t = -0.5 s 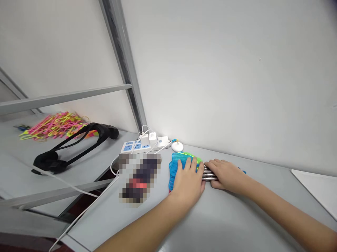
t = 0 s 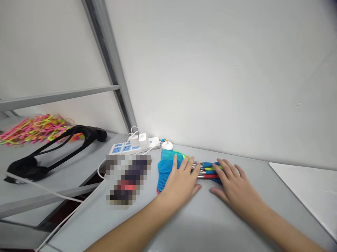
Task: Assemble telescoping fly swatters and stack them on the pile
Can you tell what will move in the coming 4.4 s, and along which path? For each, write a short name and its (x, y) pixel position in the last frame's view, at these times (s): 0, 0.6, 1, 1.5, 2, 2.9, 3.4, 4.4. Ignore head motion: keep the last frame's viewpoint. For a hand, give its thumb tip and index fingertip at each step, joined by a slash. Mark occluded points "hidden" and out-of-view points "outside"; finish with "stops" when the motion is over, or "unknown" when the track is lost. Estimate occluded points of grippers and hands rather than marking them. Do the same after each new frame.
blue telescoping fly swatter: hidden hidden hidden hidden (191, 165) (225, 204) (243, 195) (232, 194)
pile of colorful fly swatters: (190, 172) (194, 171) (194, 171) (194, 171) (194, 171) (194, 171) (192, 170) (197, 155)
left hand: (204, 185)/(202, 166) (218, 212)/(218, 206) (209, 185)/(209, 176) (193, 166)/(193, 167) (199, 175)/(197, 171) (227, 209)/(222, 202) (206, 184)/(205, 158) (218, 166)/(211, 154)
right hand: (213, 187)/(212, 168) (226, 211)/(220, 202) (228, 211)/(220, 200) (228, 210)/(221, 201) (228, 210)/(221, 201) (250, 185)/(243, 196) (269, 172)/(268, 183) (262, 174)/(258, 184)

